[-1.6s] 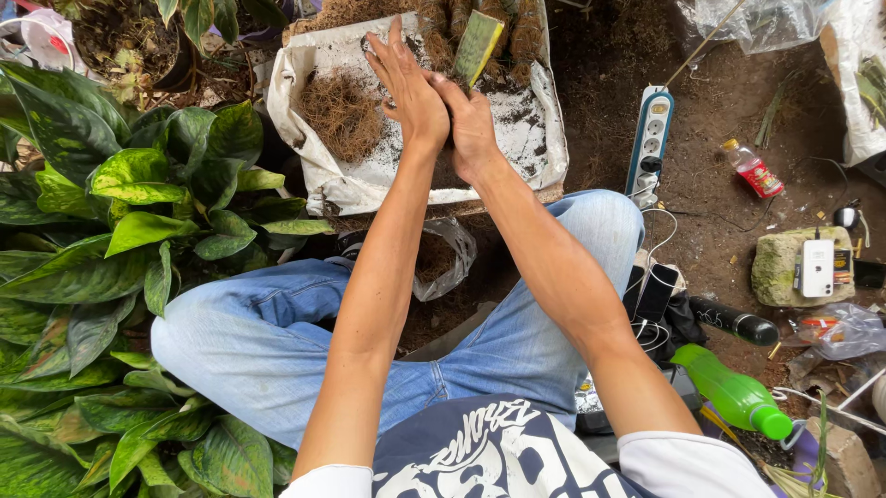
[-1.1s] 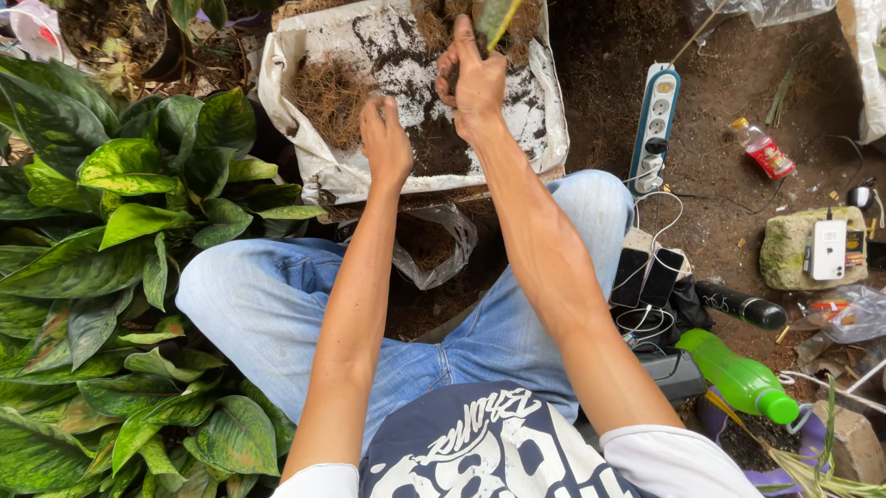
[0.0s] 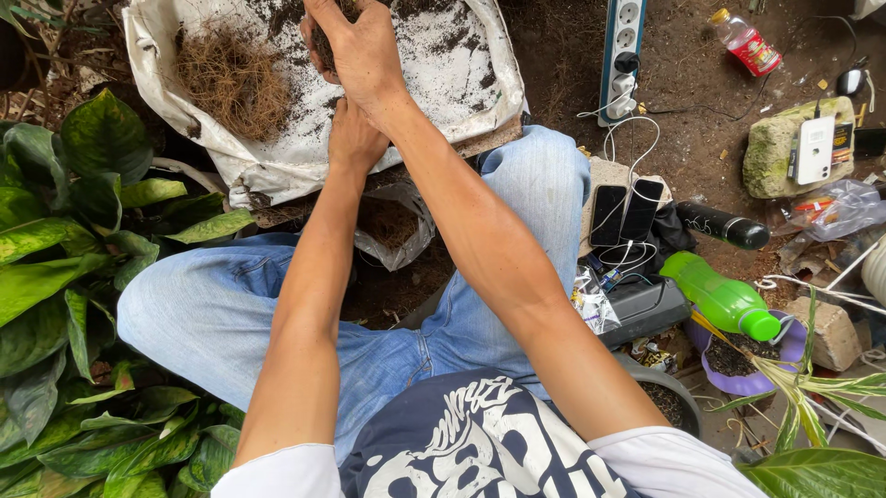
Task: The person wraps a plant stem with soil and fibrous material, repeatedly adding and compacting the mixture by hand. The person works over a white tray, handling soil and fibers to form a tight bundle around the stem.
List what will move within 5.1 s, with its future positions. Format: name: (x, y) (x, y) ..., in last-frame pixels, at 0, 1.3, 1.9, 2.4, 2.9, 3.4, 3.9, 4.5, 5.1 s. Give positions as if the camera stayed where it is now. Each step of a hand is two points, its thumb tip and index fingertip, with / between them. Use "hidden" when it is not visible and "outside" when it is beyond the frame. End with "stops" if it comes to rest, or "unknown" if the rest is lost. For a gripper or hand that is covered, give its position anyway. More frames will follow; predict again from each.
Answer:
snake plant cutting with soil ball: (332, 30) outside outside (363, 12) outside outside outside outside outside
left hand: (391, 112)/(384, 95) (329, 43)/(347, 69) (316, 27)/outside (297, 24)/outside outside (347, 3)/outside (401, 32)/outside (423, 20)/outside (408, 21)/outside
right hand: outside/(306, 27) outside outside (320, 33)/(297, 14) outside outside outside outside outside

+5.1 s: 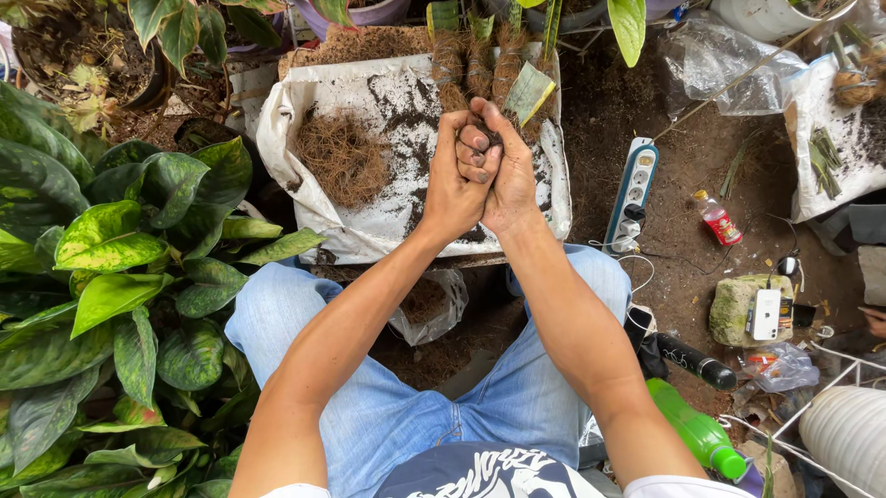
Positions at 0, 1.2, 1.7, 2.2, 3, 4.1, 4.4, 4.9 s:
snake plant cutting with soil ball: (509, 119) (545, 101) (517, 109) (517, 114) (513, 116) (508, 115) (503, 118) (531, 107)
left hand: (500, 151)/(480, 121) (511, 184)/(470, 100) (484, 178)/(474, 88) (483, 171)/(505, 111) (495, 170)/(501, 105) (497, 154)/(487, 114) (484, 146)/(474, 104) (513, 181)/(468, 103)
right hand: (493, 110)/(476, 107) (517, 99)/(514, 87) (499, 105)/(486, 97) (507, 104)/(492, 108) (497, 111)/(492, 107) (487, 123)/(477, 109) (483, 121)/(472, 130) (499, 110)/(500, 95)

